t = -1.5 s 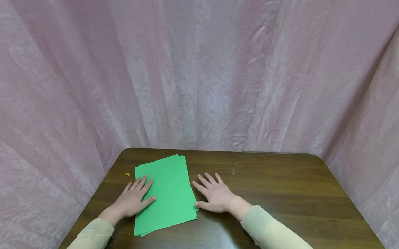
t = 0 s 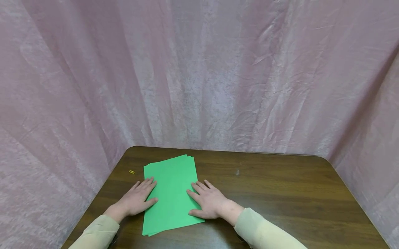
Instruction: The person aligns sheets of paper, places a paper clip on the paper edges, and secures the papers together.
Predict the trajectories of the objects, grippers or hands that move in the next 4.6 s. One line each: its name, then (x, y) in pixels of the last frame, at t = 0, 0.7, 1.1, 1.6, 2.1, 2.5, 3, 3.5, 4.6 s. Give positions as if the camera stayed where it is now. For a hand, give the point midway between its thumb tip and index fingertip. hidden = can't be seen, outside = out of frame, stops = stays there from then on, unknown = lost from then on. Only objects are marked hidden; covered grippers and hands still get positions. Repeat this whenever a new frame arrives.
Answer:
stack of green paper sheets: (172, 194) (186, 193) (199, 193) (211, 194) (226, 195) (236, 195) stops
right hand: (186, 200) (200, 203) (211, 203) (225, 206) (239, 207) (249, 208) (250, 208) (262, 187) (273, 193)

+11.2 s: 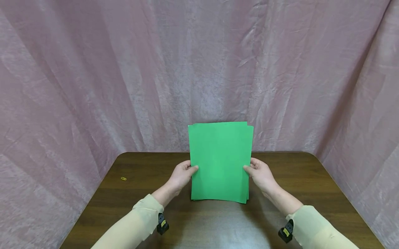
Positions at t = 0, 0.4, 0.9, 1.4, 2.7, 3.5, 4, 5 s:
left hand: (197, 165) (196, 160) (197, 159) (197, 160) (197, 161) (197, 162) (195, 151) (194, 138)
right hand: (241, 162) (241, 158) (240, 158) (240, 158) (240, 161) (238, 161) (238, 161) (241, 145)

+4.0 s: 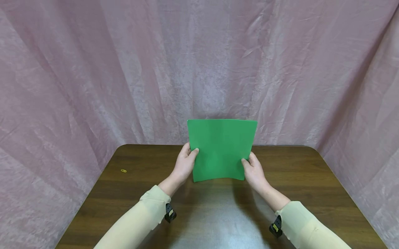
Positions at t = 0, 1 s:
left hand: (196, 145) (196, 132)
right hand: (239, 156) (243, 140)

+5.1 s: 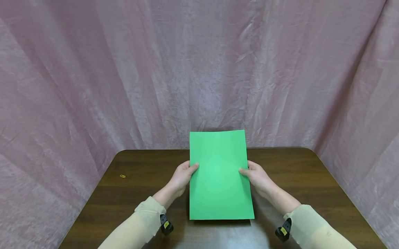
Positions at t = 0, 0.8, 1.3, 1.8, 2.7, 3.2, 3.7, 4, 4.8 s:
stack of green paper sheets: (219, 174) (219, 185) (218, 186) (218, 186) (219, 185) (220, 185) stops
left hand: (197, 163) (198, 173) (197, 174) (198, 174) (199, 174) (200, 174) (198, 174) (195, 176) (172, 173)
right hand: (236, 165) (235, 177) (234, 178) (234, 178) (235, 172) stops

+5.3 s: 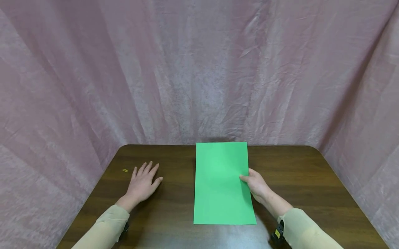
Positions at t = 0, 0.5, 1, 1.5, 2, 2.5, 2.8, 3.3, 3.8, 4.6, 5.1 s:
left hand: (159, 171) (136, 175) (133, 175) (134, 174) (134, 175) (134, 174) (136, 174) (148, 171) (165, 169) (184, 171) (175, 164)

